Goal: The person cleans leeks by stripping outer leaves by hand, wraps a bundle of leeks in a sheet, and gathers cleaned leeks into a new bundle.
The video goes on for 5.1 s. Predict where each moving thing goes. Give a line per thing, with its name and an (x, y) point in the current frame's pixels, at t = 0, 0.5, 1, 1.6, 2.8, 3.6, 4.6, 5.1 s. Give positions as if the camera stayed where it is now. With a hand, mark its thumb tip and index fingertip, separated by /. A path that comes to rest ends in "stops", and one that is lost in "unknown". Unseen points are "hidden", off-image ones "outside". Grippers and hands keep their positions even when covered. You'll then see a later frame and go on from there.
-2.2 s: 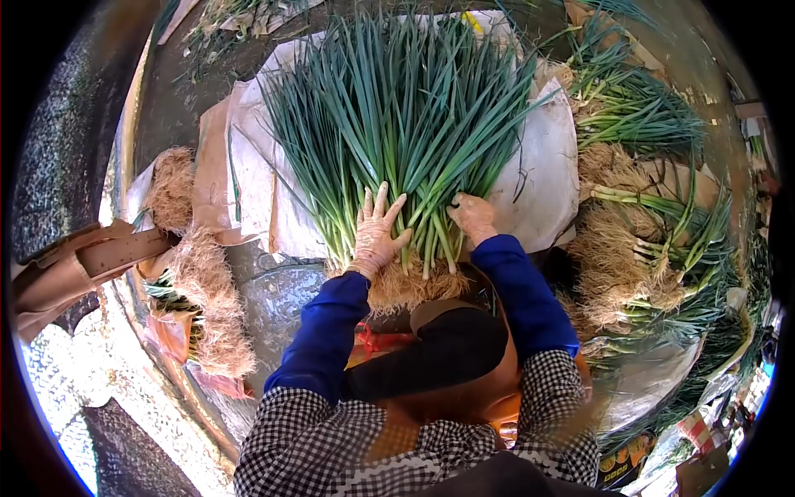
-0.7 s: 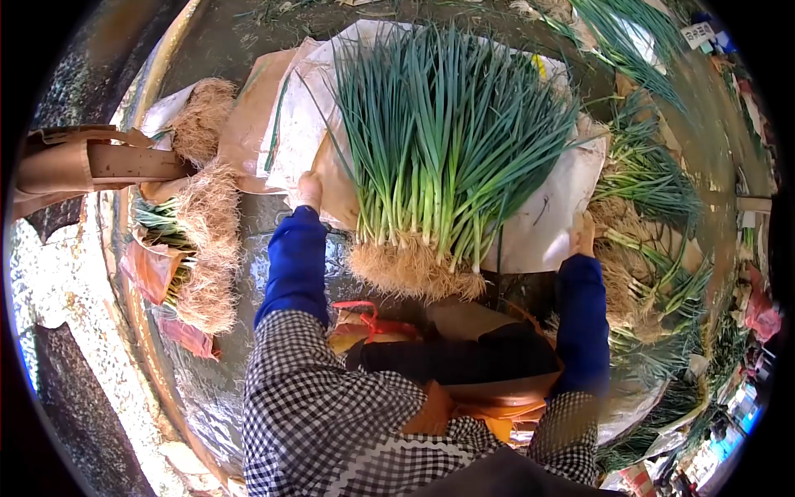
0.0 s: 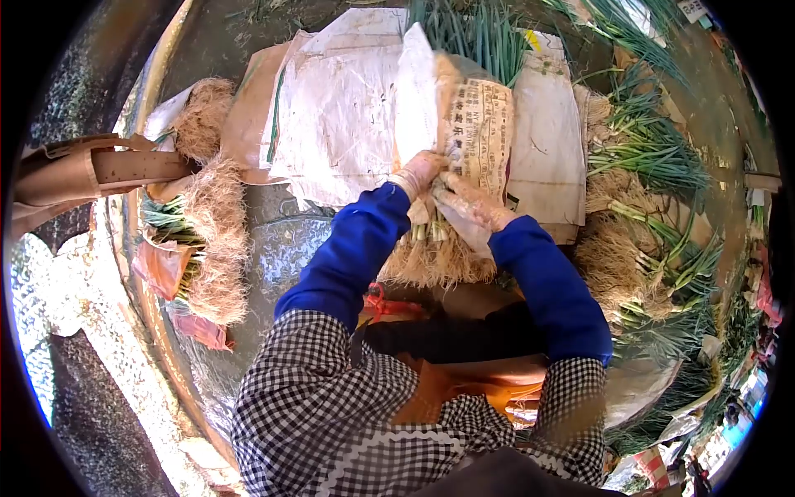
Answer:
large bundle of cleaned leeks: (450, 155) (443, 150) (190, 324) (209, 364) (238, 364) (190, 308) (178, 322) hidden
printed woven sack sheet: (462, 137) (445, 148) (173, 319) (193, 371) (239, 372) (166, 310) (178, 346) hidden
single loose leek leaf: hidden hidden hidden (284, 377) (284, 377) (284, 377) (427, 153) hidden
left hand: (443, 177)/(447, 168) (403, 130)/(411, 129) (172, 300)/(174, 283) (188, 386)/(189, 381) (243, 391)/(244, 390) (173, 312)/(172, 310) (176, 285)/(163, 289) (377, 262)/(385, 245)
right hand: (438, 195)/(437, 183) (580, 269)/(570, 266) (618, 230)/(606, 217) (504, 120)/(504, 119) (228, 326)/(217, 327) (188, 283)/(193, 285) (443, 233)/(456, 231) (459, 408)/(464, 409)

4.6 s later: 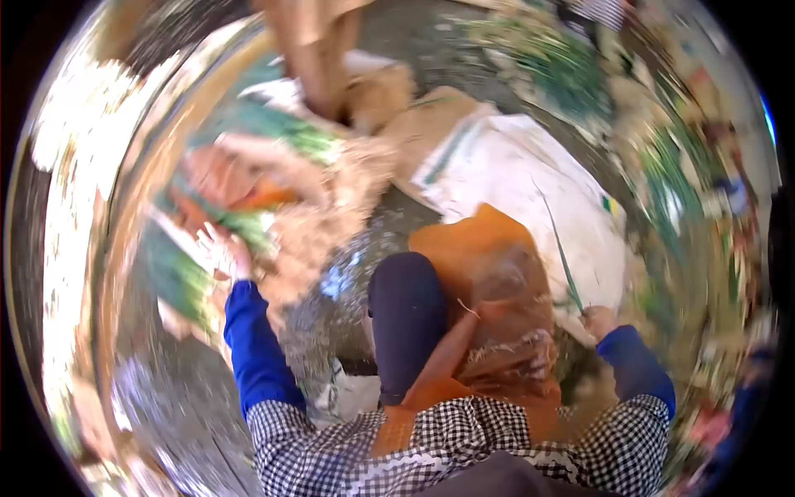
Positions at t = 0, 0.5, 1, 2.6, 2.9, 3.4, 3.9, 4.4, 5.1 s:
plain tan sack sheet: hidden (617, 462) (624, 468) (680, 490) (720, 349) (588, 230) (578, 252) stops
bunch of untrimmed leeks: hidden hidden hidden (624, 417) (624, 417) (624, 417) (627, 416) (626, 425) (625, 435)
left hand: (235, 231)/(213, 223) (565, 321)/(555, 312) (669, 350)/(667, 348) (735, 376)/(737, 374) (707, 138)/(714, 132) (461, 174)/(452, 175) (603, 317)/(599, 314) (631, 421)/(625, 426) (566, 468)/(567, 465)
right hand: (577, 317)/(583, 319) (499, 470)/(498, 472) (596, 461)/(604, 461) unknown

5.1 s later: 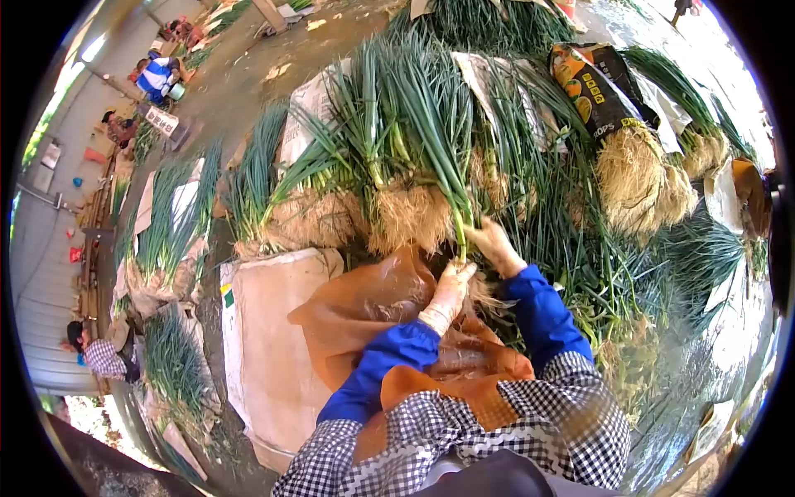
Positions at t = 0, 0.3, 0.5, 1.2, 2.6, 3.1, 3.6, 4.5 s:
small handful of leeks: (450, 180) (445, 196) (446, 199) (447, 194) (450, 193) (427, 196) (428, 198) (437, 197)
left hand: (473, 263)/(469, 262) (452, 261)/(452, 255) (449, 265)/(450, 260) (440, 256)/(446, 257) (431, 251)/(437, 247) (433, 262)/(446, 263) (436, 259)/(436, 256) (444, 262)/(441, 255)
right hand: (466, 224)/(466, 227) (462, 258)/(460, 268) (545, 293)/(546, 295) (549, 295)/(561, 295) (530, 263)/(534, 269) (437, 208)/(427, 210) (531, 260)/(536, 263) (571, 248)/(575, 251)

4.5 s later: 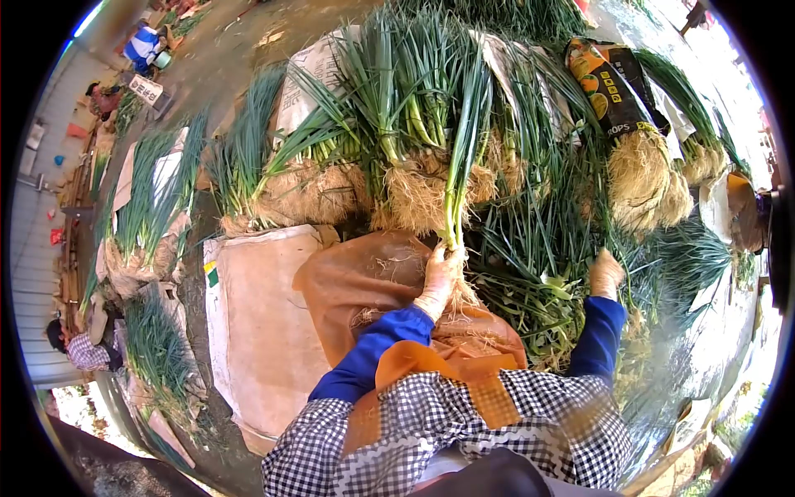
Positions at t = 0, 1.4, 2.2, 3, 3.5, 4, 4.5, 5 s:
small handful of leeks: (457, 178) (444, 181) (310, 119) (354, 184) (393, 198) (404, 198) (422, 202) (414, 198)
left hand: (461, 247)/(457, 239) (452, 251)/(452, 242) (348, 183)/(349, 162) (420, 243)/(416, 238) (460, 255)/(458, 248) (453, 251)/(453, 249) (471, 269)/(469, 268) (457, 259)/(459, 252)
right hand: (585, 242)/(587, 245) (485, 222)/(476, 233) (441, 151)/(455, 144) (451, 190)/(464, 184) (478, 233)/(483, 242) (453, 236)/(467, 244) (458, 239)/(470, 235) (499, 218)/(494, 225)

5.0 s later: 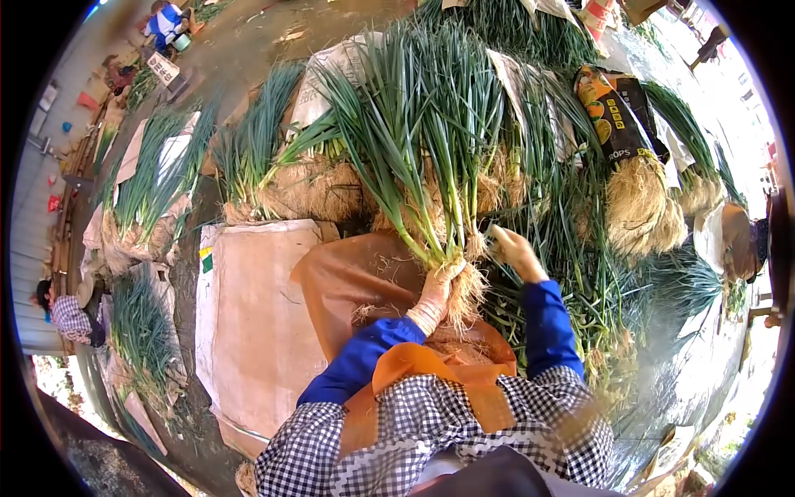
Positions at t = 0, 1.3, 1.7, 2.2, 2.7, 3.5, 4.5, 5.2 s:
small handful of leeks: (422, 199) (416, 198) (412, 197) (415, 201) (416, 200) (422, 199) (405, 191) (417, 199)
left hand: (459, 262)/(461, 255) (441, 254)/(447, 255) (432, 258)/(440, 255) (456, 265)/(454, 265) (453, 260)/(450, 258) (445, 249)/(450, 247) (423, 258)/(430, 244) (469, 277)/(465, 272)
right hand: (502, 226)/(495, 234) (543, 275)/(552, 277) (463, 229)/(464, 239) (435, 198)/(455, 198) (539, 250)/(543, 256) (569, 251)/(567, 249) (468, 216)/(476, 217) (479, 205)/(489, 218)

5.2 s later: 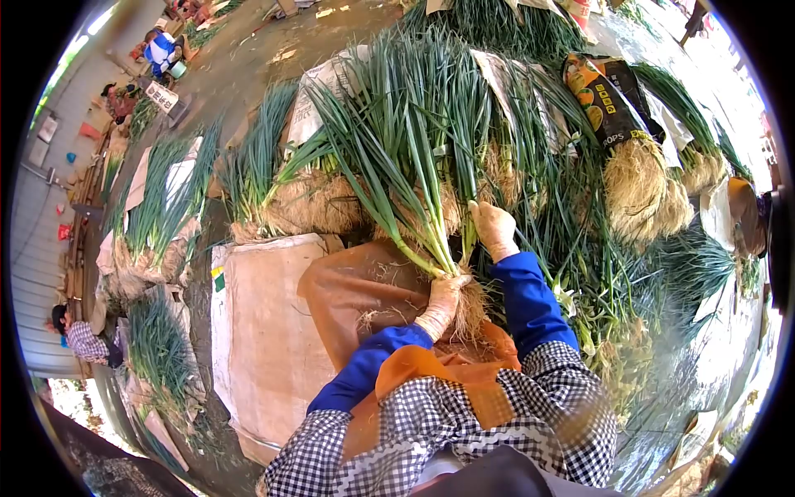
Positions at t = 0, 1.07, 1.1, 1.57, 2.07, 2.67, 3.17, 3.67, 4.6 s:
small handful of leeks: (410, 205) (422, 204) (422, 205) (427, 203) (422, 204) (411, 203) (421, 210) (419, 206) (420, 201)
left hand: (467, 277)/(463, 273) (456, 261)/(458, 259) (454, 261)/(459, 259) (445, 260)/(455, 260) (437, 262)/(447, 259) (443, 266)/(448, 263) (468, 271)/(471, 263) (446, 259)/(450, 254) (442, 253)/(451, 250)
right hand: (471, 206)/(483, 217) (468, 225)/(467, 237) (464, 241)/(466, 255) (499, 230)/(486, 237) (468, 257)/(459, 264) (452, 218)/(452, 231) (488, 242)/(487, 256) (488, 275)/(488, 279) (461, 242)/(453, 238)

